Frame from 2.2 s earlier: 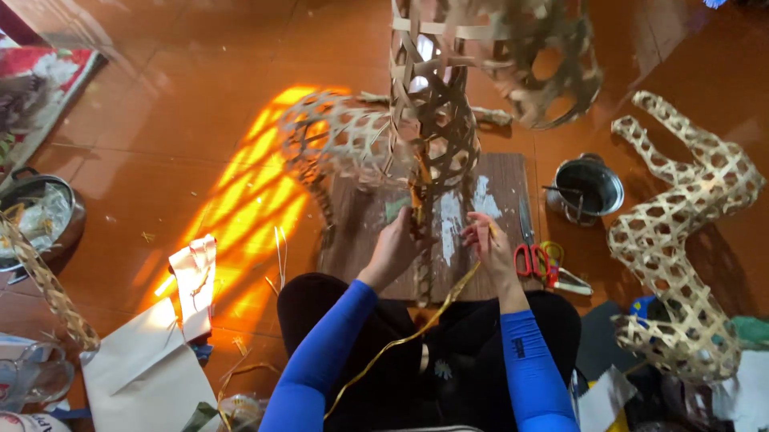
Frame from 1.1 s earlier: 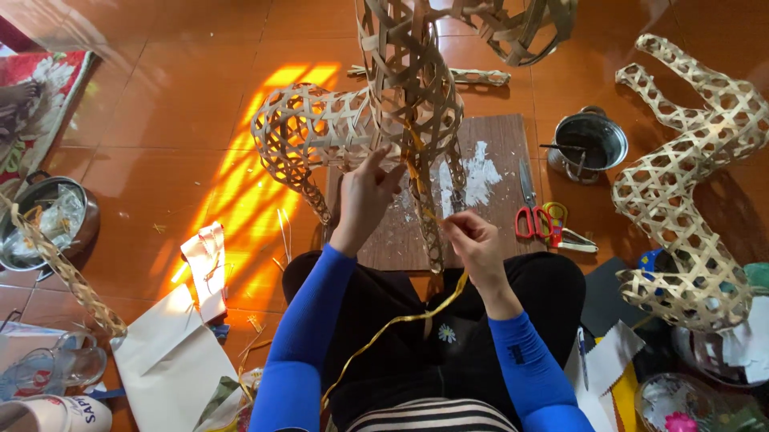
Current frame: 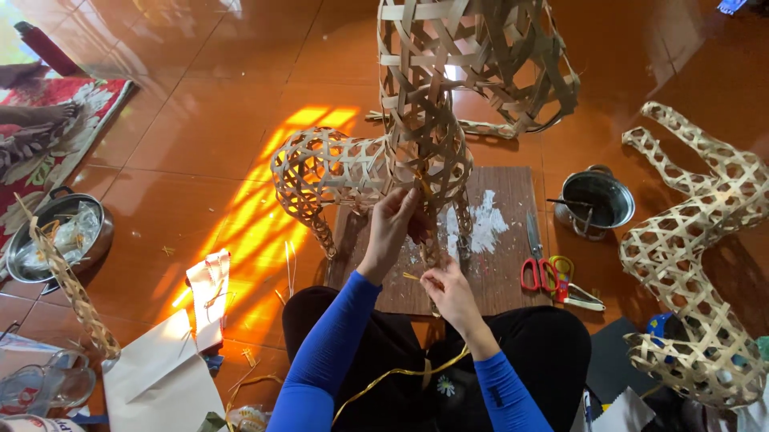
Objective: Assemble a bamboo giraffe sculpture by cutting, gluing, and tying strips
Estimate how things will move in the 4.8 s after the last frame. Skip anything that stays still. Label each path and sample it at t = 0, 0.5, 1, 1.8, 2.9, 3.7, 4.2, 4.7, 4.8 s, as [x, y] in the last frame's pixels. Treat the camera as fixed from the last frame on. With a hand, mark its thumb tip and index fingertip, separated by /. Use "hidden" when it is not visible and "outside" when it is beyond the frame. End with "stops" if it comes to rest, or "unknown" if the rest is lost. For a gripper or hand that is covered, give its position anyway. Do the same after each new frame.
woven bamboo giraffe frame: [421, 134] [426, 139] [416, 140] [418, 140] [424, 143] [423, 149] [421, 147] [428, 162] [428, 158]
long yellow tying strip: [415, 372] [417, 376] [420, 378] [418, 373] [428, 377] [419, 369] [420, 372] [404, 402] [399, 402]
left hand: [412, 191]/[417, 208] [419, 199]/[417, 203] [426, 189]/[419, 196] [407, 202]/[402, 182] [410, 209]/[404, 209] [409, 195]/[418, 205] [414, 195]/[421, 209] [423, 216]/[432, 227] [425, 214]/[431, 228]
right hand: [421, 282]/[422, 280] [422, 282]/[424, 281] [420, 283]/[422, 282] [423, 279]/[424, 278] [415, 266]/[425, 252] [425, 261]/[432, 242] [461, 253]/[448, 259] outside outside

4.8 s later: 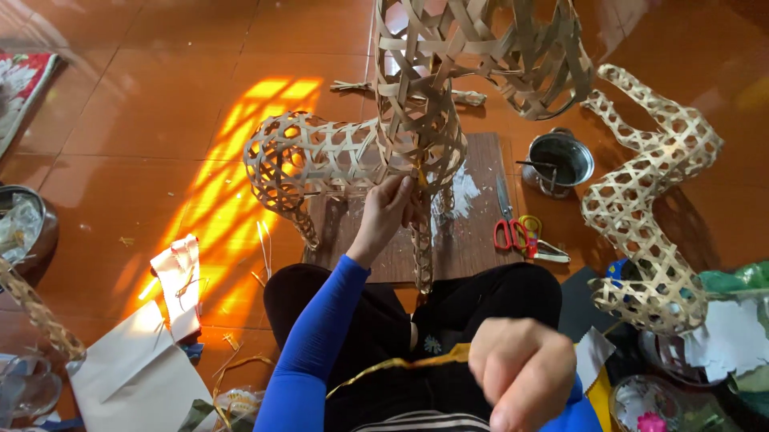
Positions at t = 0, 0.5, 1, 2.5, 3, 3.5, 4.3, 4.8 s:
long yellow tying strip: [408, 364] [417, 321] [419, 318] [408, 308] [415, 306] [407, 306] [407, 310] [403, 317]
left hand: [411, 181]/[417, 195] [404, 179]/[415, 198] [390, 187]/[390, 171] [398, 172]/[410, 167] [399, 168]/[408, 161] [382, 169]/[387, 158] [391, 197]/[390, 196] [413, 203]/[412, 201]
right hand: [507, 429]/[499, 425] [455, 204]/[452, 213] [462, 196]/[466, 206] [433, 169]/[443, 163] [421, 176]/[426, 188] [422, 174]/[415, 172] [417, 177]/[419, 151] [410, 209]/[413, 208]

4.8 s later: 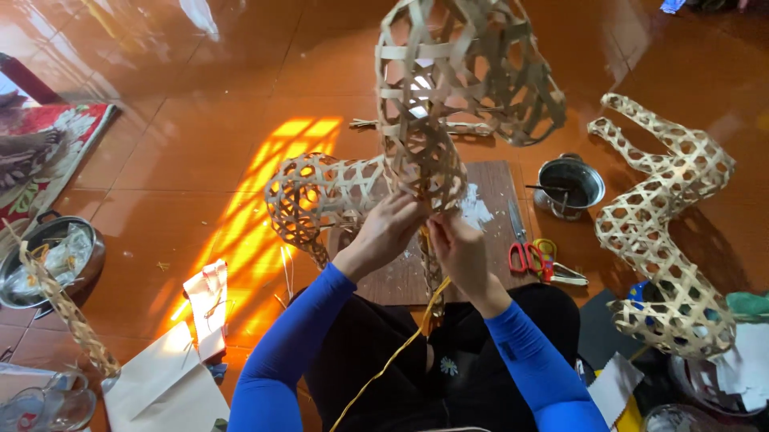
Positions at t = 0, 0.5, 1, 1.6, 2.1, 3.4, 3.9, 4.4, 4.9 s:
woven bamboo giraffe frame: [418, 146] [419, 151] [424, 151] [415, 154] [415, 153] [398, 159] [400, 159] [405, 162] [415, 163]
long yellow tying strip: [422, 328] [418, 333] [410, 331] [409, 333] [404, 328] [402, 326] [403, 331] [399, 327] [388, 352]
left hand: [429, 215]/[429, 213] [422, 225]/[422, 228] [422, 234]/[419, 233] [422, 238]/[418, 241] [417, 242]/[411, 239] [410, 224]/[405, 228] [405, 229]/[400, 227] [404, 228]/[407, 225] [417, 245]/[427, 244]
right hand: [427, 223]/[430, 222] [430, 232]/[431, 229] [422, 238]/[424, 242] [419, 244]/[427, 247] [421, 238]/[423, 241] [426, 236]/[414, 228] [413, 237]/[413, 228] [415, 233]/[416, 230] [443, 224]/[448, 226]

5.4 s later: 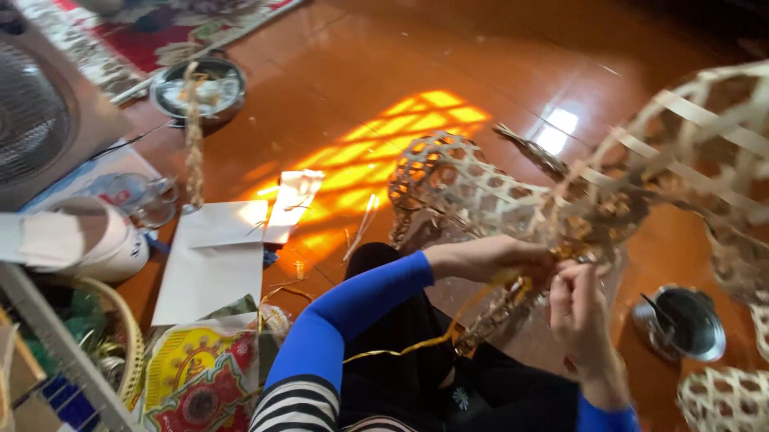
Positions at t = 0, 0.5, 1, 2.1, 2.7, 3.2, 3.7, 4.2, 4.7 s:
woven bamboo giraffe frame: [595, 204] [578, 190] [589, 198] [599, 198] [602, 203] [590, 205] [581, 213] [538, 210] [538, 161]
long yellow tying strip: [439, 340] [447, 333] [452, 332] [554, 374] [587, 412] [579, 403] [529, 386] [519, 379] [529, 383]
left hand: [530, 273]/[547, 274] [548, 258]/[541, 248] [548, 274]/[552, 263] [559, 264]/[564, 240] [554, 278]/[552, 251] [545, 272]/[540, 263] [529, 277]/[530, 271] [530, 268]/[525, 268] [523, 233]/[514, 236]
right hand: [559, 282]/[560, 281] [551, 267]/[572, 259] [539, 284]/[545, 281] [569, 262]/[572, 254] [563, 267]/[559, 258] [555, 268]/[556, 258] [570, 269]/[576, 274] [478, 332]/[504, 318] [470, 312]/[483, 295]

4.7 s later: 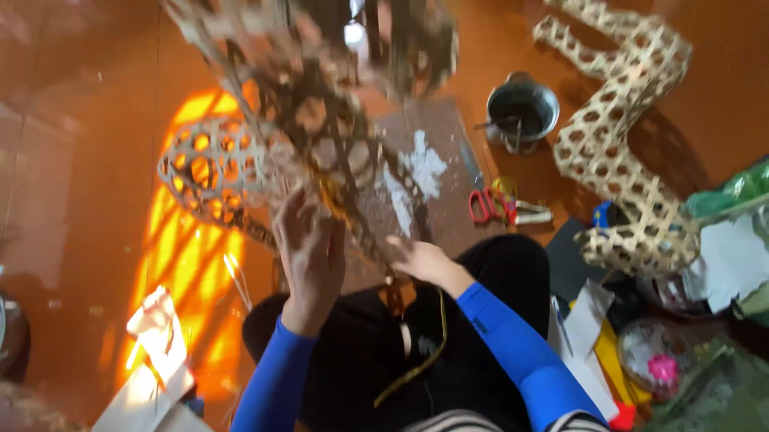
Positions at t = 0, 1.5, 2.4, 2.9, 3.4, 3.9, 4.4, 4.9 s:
woven bamboo giraffe frame: [312, 120] [382, 144] [362, 153] [363, 163] [386, 134] [377, 139] [379, 138] [380, 146]
long yellow tying strip: [440, 344] [410, 349] [437, 343] [422, 305] stops
red-handled scissors: [481, 192] [412, 260] [523, 261] [495, 249] [500, 245] stops
left hand: [339, 218]/[335, 227] [373, 268]/[374, 272] [348, 284]/[353, 287] [397, 283]/[376, 256] [366, 246]/[345, 227] [357, 244]/[337, 225] [356, 246]/[341, 232] [354, 243]/[331, 224]
right hand: [395, 266]/[394, 242] [438, 288]/[414, 278] [500, 277]/[484, 263] [469, 231]/[467, 210] [417, 218]/[430, 189] [426, 231]/[423, 213] [418, 233]/[418, 221] [424, 242]/[420, 233]

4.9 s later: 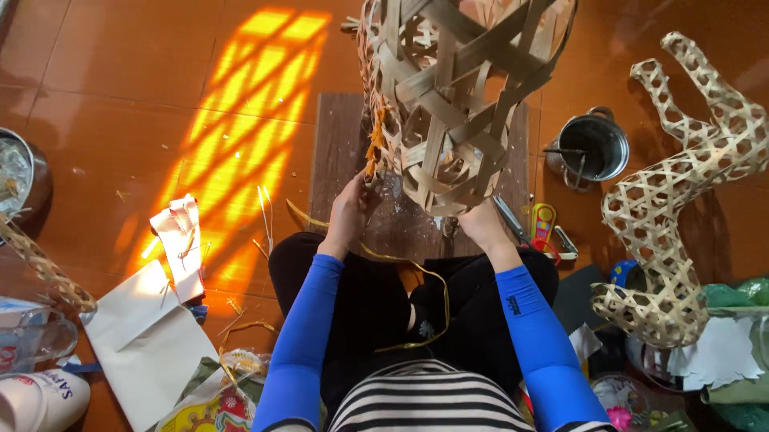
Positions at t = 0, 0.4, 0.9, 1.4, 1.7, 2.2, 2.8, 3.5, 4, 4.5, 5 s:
woven bamboo giraffe frame: [442, 108] [438, 94] [432, 89] [416, 91] [400, 90] [432, 67] [438, 57] [430, 72] [442, 65] [441, 59] [436, 78]
left hand: [384, 199]/[368, 174] [381, 216]/[362, 180] [374, 209]/[366, 189] [373, 210]/[355, 182] [356, 203]/[353, 190] [403, 136]/[408, 126] [447, 85]/[450, 70] [390, 138]/[396, 126] [462, 63]/[467, 77] [451, 64]/[451, 43] [437, 100]/[438, 51]
right hand: [451, 218]/[448, 207] [492, 173]/[492, 142] outside [538, 86]/[526, 29] [438, 209]/[435, 178] [400, 201]/[415, 174] [404, 203]/[415, 182] [405, 223]/[419, 195] [438, 255]/[442, 244] [442, 255]/[443, 246] [445, 258]/[446, 249]

